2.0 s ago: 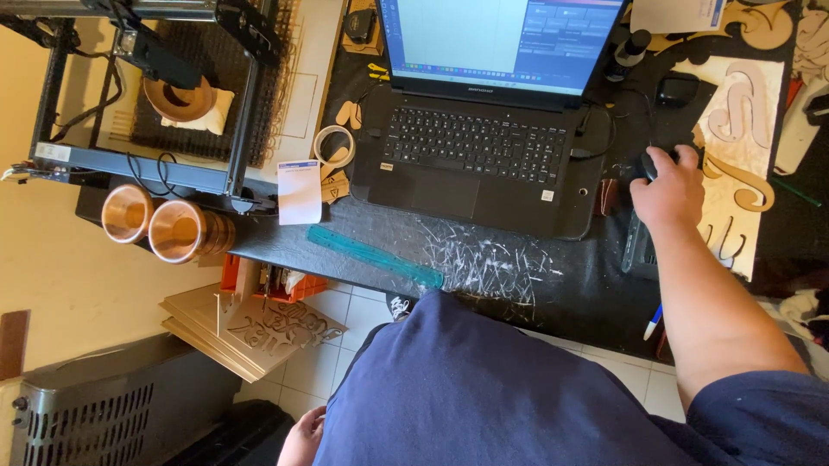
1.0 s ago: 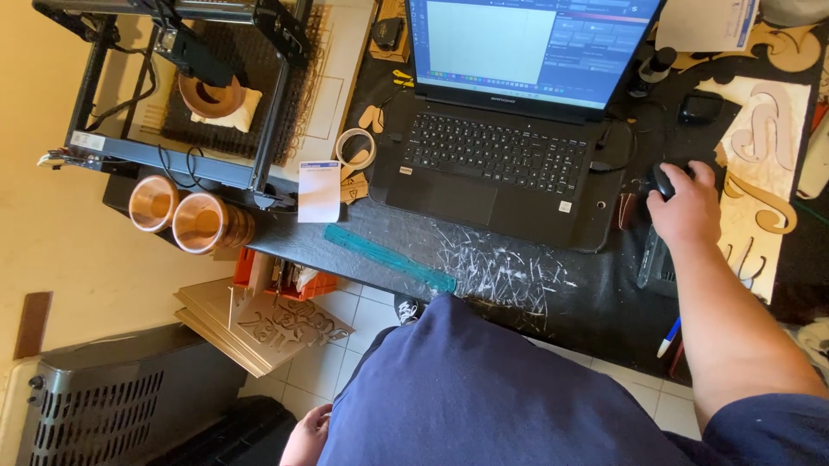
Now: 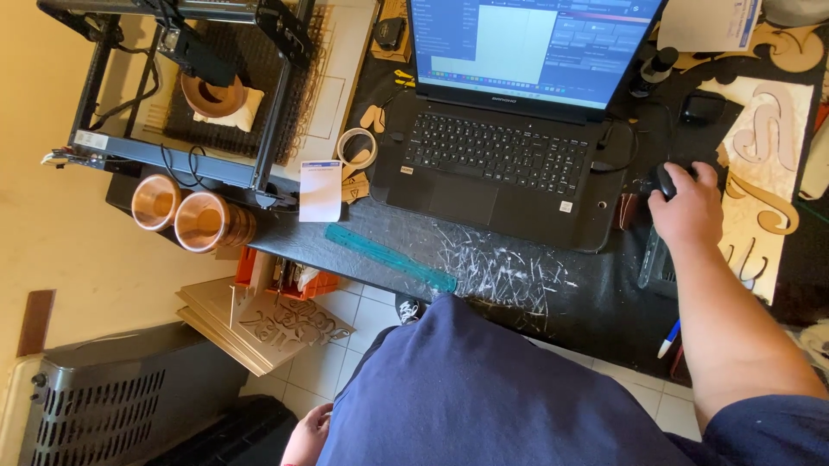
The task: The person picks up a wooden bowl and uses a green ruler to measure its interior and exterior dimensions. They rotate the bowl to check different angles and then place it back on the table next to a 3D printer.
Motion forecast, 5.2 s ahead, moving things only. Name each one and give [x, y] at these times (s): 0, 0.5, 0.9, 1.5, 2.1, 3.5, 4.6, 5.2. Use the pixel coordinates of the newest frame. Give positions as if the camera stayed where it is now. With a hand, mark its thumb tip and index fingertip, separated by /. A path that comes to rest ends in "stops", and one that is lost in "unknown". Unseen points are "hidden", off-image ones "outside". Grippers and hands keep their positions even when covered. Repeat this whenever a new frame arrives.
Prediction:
left hand: [330, 417]/[335, 407] [331, 416]/[335, 406] [330, 416]/[334, 406] [328, 418]/[334, 406] [330, 415]/[335, 405] [328, 417]/[333, 404] [390, 198]/[384, 177] [439, 134]/[422, 112]

